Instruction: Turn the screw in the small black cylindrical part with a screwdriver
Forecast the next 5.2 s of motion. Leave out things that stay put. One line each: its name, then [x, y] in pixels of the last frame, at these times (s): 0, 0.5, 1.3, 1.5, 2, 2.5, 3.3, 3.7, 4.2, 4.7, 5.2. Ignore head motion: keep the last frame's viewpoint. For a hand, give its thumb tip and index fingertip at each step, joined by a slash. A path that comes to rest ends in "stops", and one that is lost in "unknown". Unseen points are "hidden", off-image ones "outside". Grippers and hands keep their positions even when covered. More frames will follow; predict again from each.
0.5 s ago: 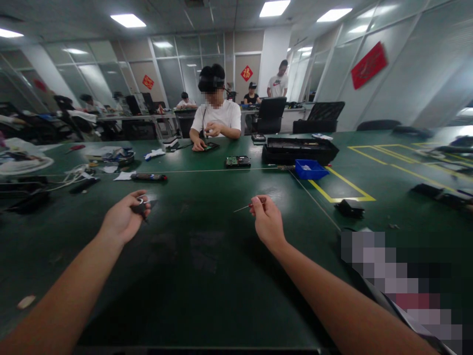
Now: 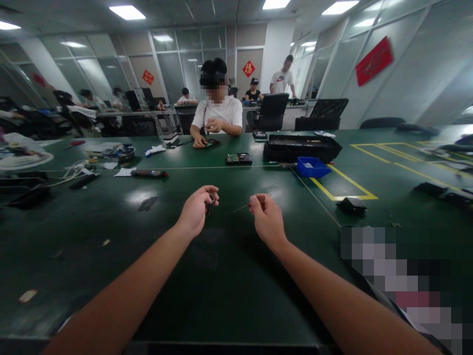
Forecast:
small thin screwdriver: [248, 205] [240, 215] [243, 204] [243, 204] [240, 206] [241, 208] [244, 203] [245, 204] [243, 207] [246, 208] [249, 203]
black cylindrical part with silver rim: [210, 202] [216, 208] [222, 208] [221, 209] [220, 208] [221, 209] [224, 209] [223, 210] [226, 215] [223, 209] [216, 197]
left hand: [211, 201]/[216, 191] [221, 212]/[224, 204] [226, 214]/[230, 202] [226, 214]/[230, 202] [225, 213]/[228, 200] [226, 215]/[229, 202] [227, 213]/[233, 201] [227, 215]/[232, 204] [230, 220]/[235, 208] [228, 214]/[231, 203] [225, 198]/[224, 197]
right hand: [252, 196]/[250, 202] [240, 204]/[240, 211] [252, 198]/[249, 199] [250, 197]/[248, 201] [242, 202]/[246, 210] [245, 202]/[240, 202] [257, 195]/[253, 200] [257, 195]/[254, 198] [248, 199]/[247, 202] [252, 198]/[251, 202] [256, 196]/[254, 198]

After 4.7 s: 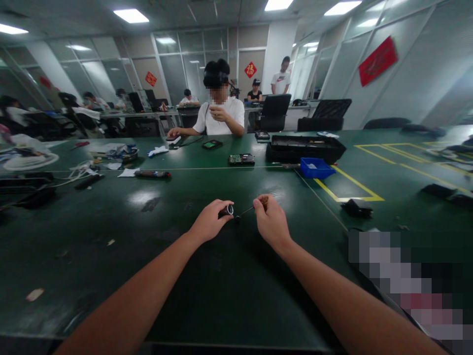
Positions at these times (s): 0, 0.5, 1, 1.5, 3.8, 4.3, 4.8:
black cylindrical part with silver rim: [227, 210] [220, 198] [232, 211] [183, 204] hidden hidden hidden
black cylindrical part with silver rim: hidden hidden hidden hidden hidden [178, 198] [227, 213]
left hand: [232, 215]/[235, 204] [229, 199]/[228, 198] [239, 218]/[238, 213] [194, 194]/[195, 194] unknown

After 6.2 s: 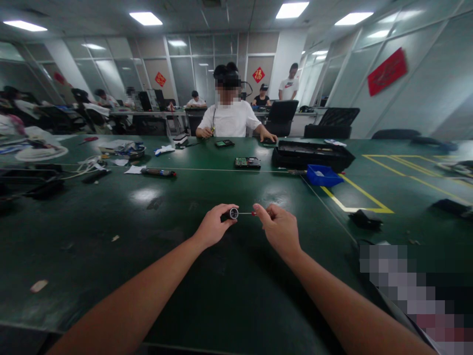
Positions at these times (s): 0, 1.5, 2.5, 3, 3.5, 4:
small thin screwdriver: [252, 213] [253, 209] [255, 211] [257, 212] [259, 206] [259, 206]
left hand: [235, 219]/[239, 207] [234, 218]/[238, 205] [236, 222]/[243, 211] [233, 219]/[237, 207] [239, 210]/[235, 207] [247, 232]/[247, 229]
right hand: [256, 204]/[264, 222] [263, 202]/[258, 206] [265, 201]/[260, 206] stops

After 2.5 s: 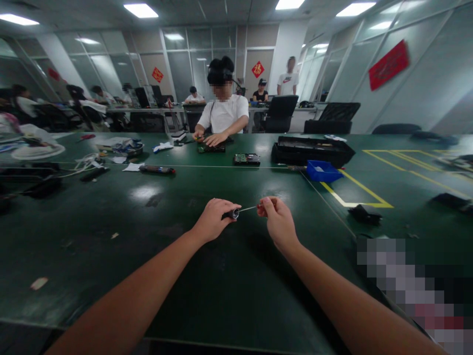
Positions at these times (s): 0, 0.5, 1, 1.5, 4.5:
black cylindrical part with silver rim: [231, 214] [229, 210] [227, 205] hidden hidden
left hand: [235, 218]/[242, 207] [233, 215]/[237, 204] [238, 206]/[234, 203] [246, 228]/[246, 225] unknown

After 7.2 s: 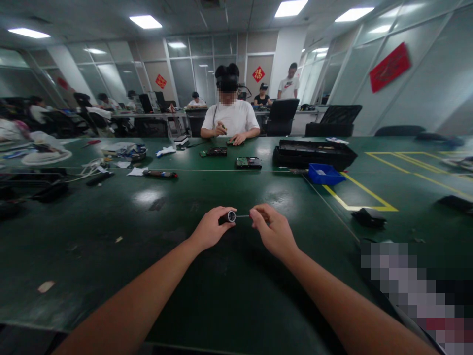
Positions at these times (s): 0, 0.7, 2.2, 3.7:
small thin screwdriver: [249, 217] [250, 211] [250, 215] [264, 200]
right hand: [253, 212]/[250, 214] [260, 203]/[256, 207] [257, 207]/[253, 212] [274, 198]/[271, 197]

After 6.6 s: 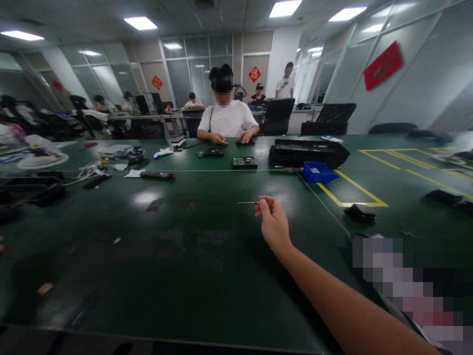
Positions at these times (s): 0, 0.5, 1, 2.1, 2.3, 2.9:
black cylindrical part with silver rim: hidden hidden hidden [233, 220] [228, 217] [227, 212]
right hand: [261, 199]/[258, 199] [261, 200]/[258, 199] [261, 199]/[258, 199] [257, 201]/[254, 200] [253, 202]/[252, 206] [255, 201]/[252, 203]

